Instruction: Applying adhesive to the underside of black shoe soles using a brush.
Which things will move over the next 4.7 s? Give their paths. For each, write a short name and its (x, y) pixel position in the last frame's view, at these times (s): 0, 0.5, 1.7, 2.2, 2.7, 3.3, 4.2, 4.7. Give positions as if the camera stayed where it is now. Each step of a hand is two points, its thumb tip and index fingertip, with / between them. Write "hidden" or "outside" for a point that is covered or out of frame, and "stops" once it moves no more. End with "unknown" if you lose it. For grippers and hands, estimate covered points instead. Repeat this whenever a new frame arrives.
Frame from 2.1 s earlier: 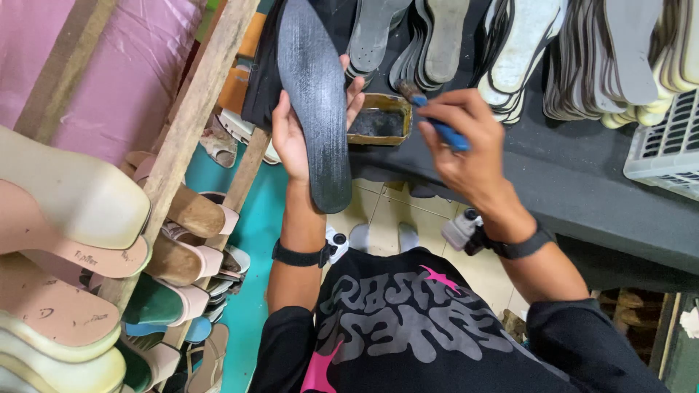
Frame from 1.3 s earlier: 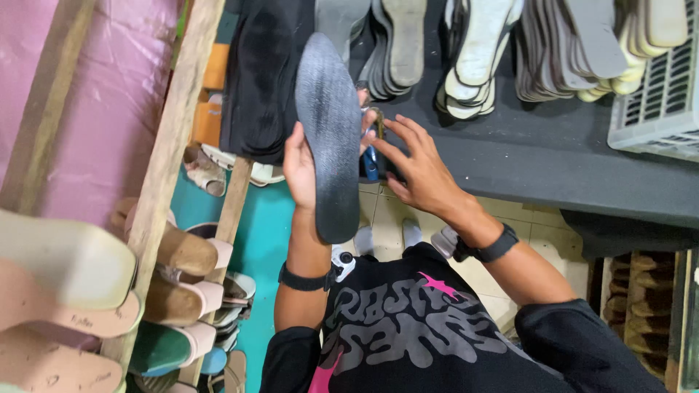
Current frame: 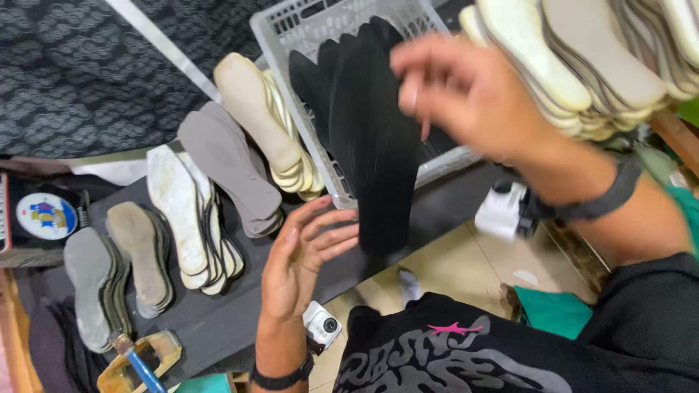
black shoe sole: (382, 147) hidden (338, 51) hidden hidden hidden hidden hidden
black shoe sole: (52, 349) (52, 349) (52, 349) (52, 349) (52, 349) (67, 354) outside outside
blue-handled glue brush: (140, 367) (140, 367) (140, 367) (140, 367) (140, 367) (148, 357) (149, 340) (145, 364)
left hand: (295, 226)/(328, 202) (283, 206)/(302, 190) (248, 222)/(267, 205) outside/(115, 390) outside (58, 392)/outside outside outside

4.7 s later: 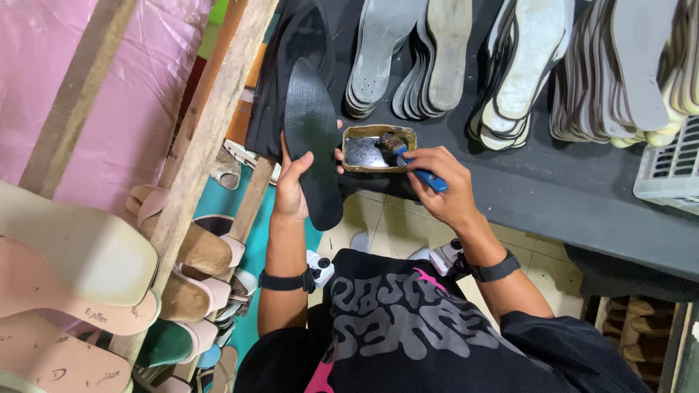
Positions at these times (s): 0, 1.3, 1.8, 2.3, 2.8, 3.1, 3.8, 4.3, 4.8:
black shoe sole: (312, 142) (342, 152) (366, 163) (363, 157) (373, 165) (356, 153) (359, 155) (383, 150) (374, 130)
blue-handled glue brush: (413, 164) (444, 161) (461, 150) (392, 192) (421, 146) (378, 214) (384, 242) (418, 187) (419, 242)
left hand: (313, 157)/(305, 117) (300, 137)/(359, 124) (342, 153)/(378, 124) (338, 139)/(389, 126) (308, 138)/(396, 129) (285, 129)/(390, 122) (334, 114)/(392, 121) (363, 107)/(423, 123) (352, 81)/(415, 94)
right hand: (410, 173)/(413, 165) (440, 163)/(443, 157) (467, 159)/(479, 149) (404, 203)/(401, 198) (424, 165)/(427, 157) (390, 242)/(382, 227) (397, 269)/(388, 255) (428, 210)/(427, 200) (426, 262)/(422, 257)

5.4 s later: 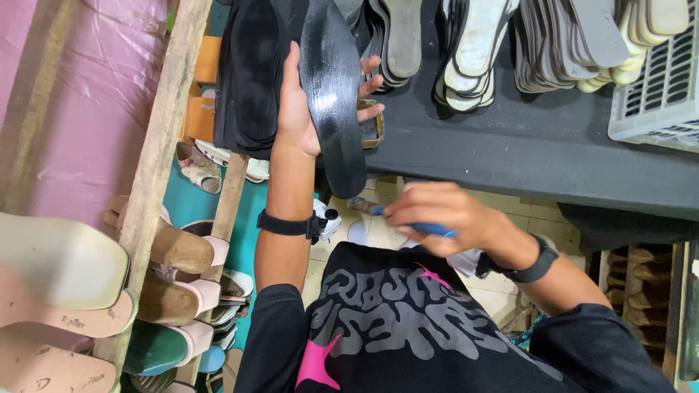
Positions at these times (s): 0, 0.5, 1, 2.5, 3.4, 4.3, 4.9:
black shoe sole: (333, 96) (371, 125) (370, 126) (369, 116) (401, 110) (508, 144) (583, 237)
blue-handled glue brush: (402, 218) (457, 92) (437, 160) (428, 208) (485, 196) (615, 278) outside
left hand: (293, 45)/(359, 49) (342, 80)/(400, 82) (342, 77)/(397, 82) (335, 67)/(394, 76) (362, 52)/(425, 54) (475, 110)/(526, 90) (570, 207)/(598, 194)
right hand: (403, 231)/(394, 223) (447, 100)/(451, 94) (433, 168)/(430, 157) (424, 214)/(422, 207) (475, 206)/(481, 199) (604, 279)/(613, 276) outside

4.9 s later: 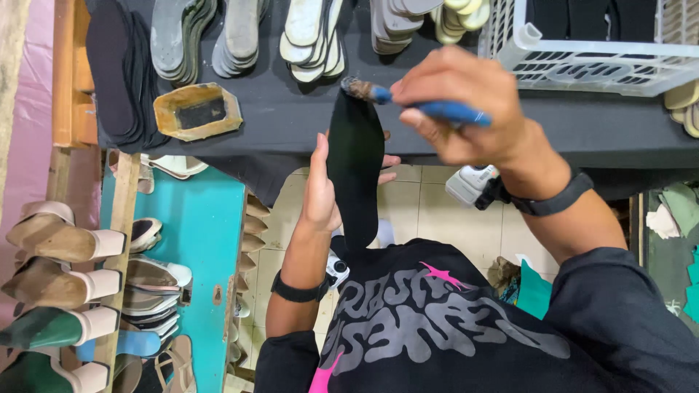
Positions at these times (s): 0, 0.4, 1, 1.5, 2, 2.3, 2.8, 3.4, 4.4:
black shoe sole: (356, 164) (344, 162) (337, 173) (353, 181) (354, 158) (313, 124) (194, 124) (115, 154) (234, 112)
blue-handled glue brush: (415, 103) (387, 224) (366, 187) (396, 140) (409, 181) (361, 201) (310, 173) (251, 84) (225, 119)
left hand: (315, 133)/(367, 118) (304, 130)/(358, 118) (302, 143)/(343, 130) (319, 152)/(356, 141) (318, 122)/(369, 117) (269, 90)/(324, 82) (144, 101)/(195, 83) (60, 143)/(108, 119) (188, 66)/(253, 65)
right hand: (398, 125)/(399, 106) (393, 236)/(385, 227) (369, 187)/(360, 173) (391, 143)/(394, 133) (406, 189)/(402, 183) (348, 208)/(336, 192) (233, 178)/(224, 173) (184, 100)/(171, 94) (305, 115)/(298, 98)

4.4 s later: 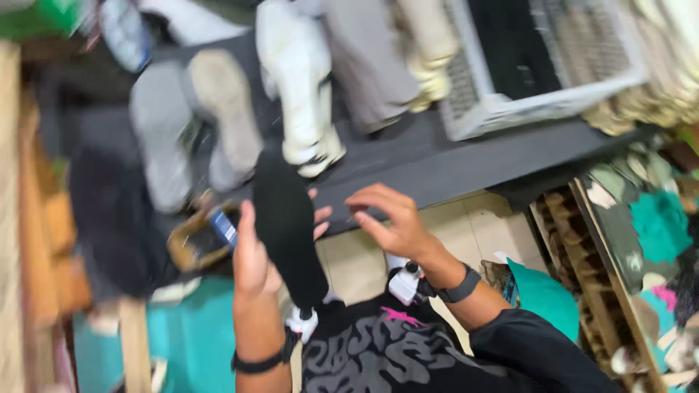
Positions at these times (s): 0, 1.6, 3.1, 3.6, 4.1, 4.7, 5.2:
black shoe sole: (288, 229) outside (486, 4) outside hidden hidden hidden
black shoe sole: (100, 218) (100, 218) (100, 218) (100, 218) (100, 218) (100, 218) (127, 198)
left hand: (245, 203)/(296, 183) (506, 1)/(541, 17) (424, 102)/(450, 97) (409, 144)/(415, 135) (191, 231)/(187, 230) (148, 226)/(99, 239) (132, 227)/(86, 237)
right hand: (360, 215)/(353, 203) outside outside outside unknown

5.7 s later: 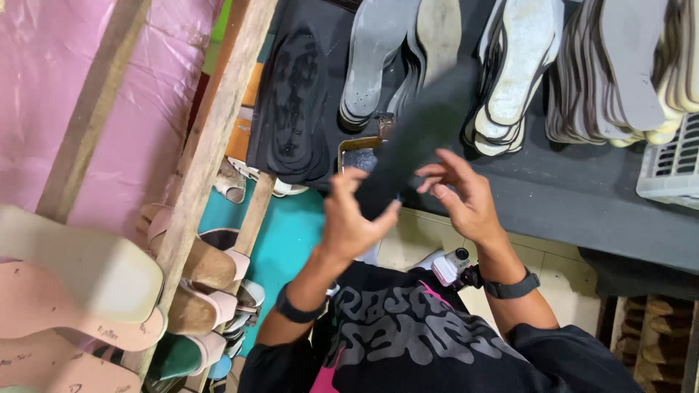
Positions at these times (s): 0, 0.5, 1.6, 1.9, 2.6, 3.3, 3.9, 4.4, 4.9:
black shoe sole: (413, 142) (432, 139) (307, 160) (291, 161) (298, 167) (357, 177) (349, 177) (352, 176) (363, 182)
blue-handled glue brush: (386, 126) (386, 126) (397, 152) (397, 181) (408, 169) (401, 150) (405, 163) (367, 215) (390, 187)
left hand: (394, 203)/(357, 170) (408, 213)/(370, 177) (273, 158)/(316, 148) (249, 156)/(300, 143) (251, 159)/(305, 148) (329, 160)/(374, 155) (294, 162)/(362, 149) (293, 155)/(371, 151) (300, 153)/(382, 150)
right hand: (435, 190)/(434, 162) (428, 180)/(428, 169) (398, 178)/(385, 163) (392, 189)/(392, 180) (399, 177)/(398, 170) (394, 160)/(400, 148) (393, 180)/(395, 169) (367, 230)/(364, 217) (393, 198)/(390, 189)

